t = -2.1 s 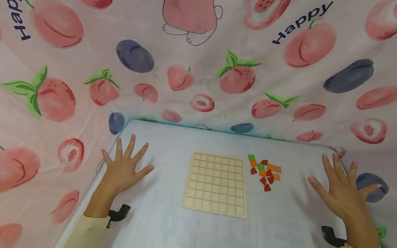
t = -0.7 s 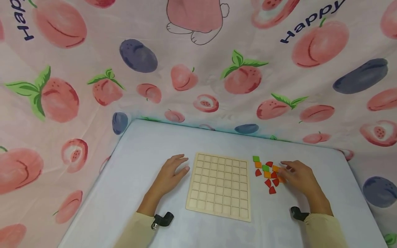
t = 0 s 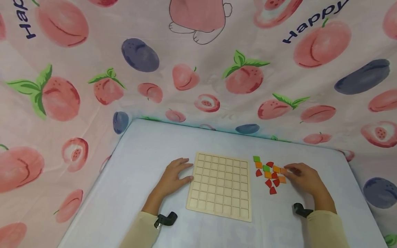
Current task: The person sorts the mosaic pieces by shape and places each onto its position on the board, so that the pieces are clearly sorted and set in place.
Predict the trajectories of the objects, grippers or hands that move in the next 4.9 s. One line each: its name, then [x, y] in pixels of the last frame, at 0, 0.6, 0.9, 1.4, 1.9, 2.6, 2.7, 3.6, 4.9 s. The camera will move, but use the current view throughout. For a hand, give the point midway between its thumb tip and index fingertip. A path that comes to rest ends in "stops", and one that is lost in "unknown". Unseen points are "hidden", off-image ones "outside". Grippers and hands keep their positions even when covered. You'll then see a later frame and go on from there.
salmon square tile: [283, 171] [284, 172] [284, 171] [284, 170] [269, 168] [240, 168] [237, 168] [211, 168] [201, 170]
right hand: [283, 171] [284, 173] [285, 173] [283, 171] [270, 169] [242, 170] [238, 170] [212, 169] [202, 171]

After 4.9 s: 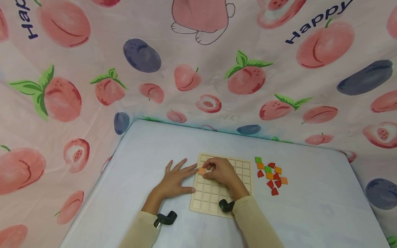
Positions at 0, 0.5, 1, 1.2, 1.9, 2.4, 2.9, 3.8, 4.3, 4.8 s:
right hand: [204, 172] [204, 172] [204, 170] [204, 170] [208, 169] [228, 169] [249, 171] [281, 173] [281, 175] [282, 178]

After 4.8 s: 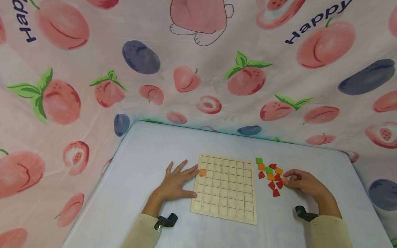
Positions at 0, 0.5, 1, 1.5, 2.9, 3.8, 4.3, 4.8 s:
salmon square tile: [285, 181] [286, 181] [286, 182] [285, 182] [271, 175] [238, 170] [225, 170] [212, 170]
right hand: [283, 179] [284, 180] [284, 180] [284, 180] [269, 171] [241, 169] [227, 168] [215, 168]

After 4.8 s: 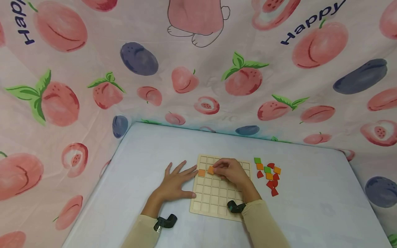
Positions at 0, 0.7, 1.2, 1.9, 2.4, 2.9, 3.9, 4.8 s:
right hand: [214, 168] [212, 172] [211, 173] [212, 174] [215, 173] [233, 168] [270, 172] [271, 175]

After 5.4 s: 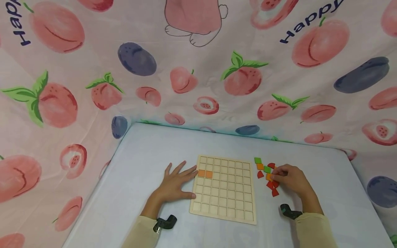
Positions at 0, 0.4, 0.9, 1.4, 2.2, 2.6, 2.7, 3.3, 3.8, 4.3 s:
orange square tile: [269, 177] [268, 176] [255, 174] [237, 174] [218, 175] stops
right hand: [272, 175] [271, 173] [258, 172] [240, 172] [222, 174] [220, 174] stops

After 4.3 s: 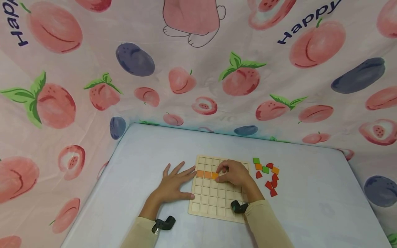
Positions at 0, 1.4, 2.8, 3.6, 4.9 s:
orange square tile: [275, 171] [275, 171] [276, 170] [274, 169] [236, 172]
right hand: [217, 176] [239, 169] [275, 170] [274, 168] [239, 171]

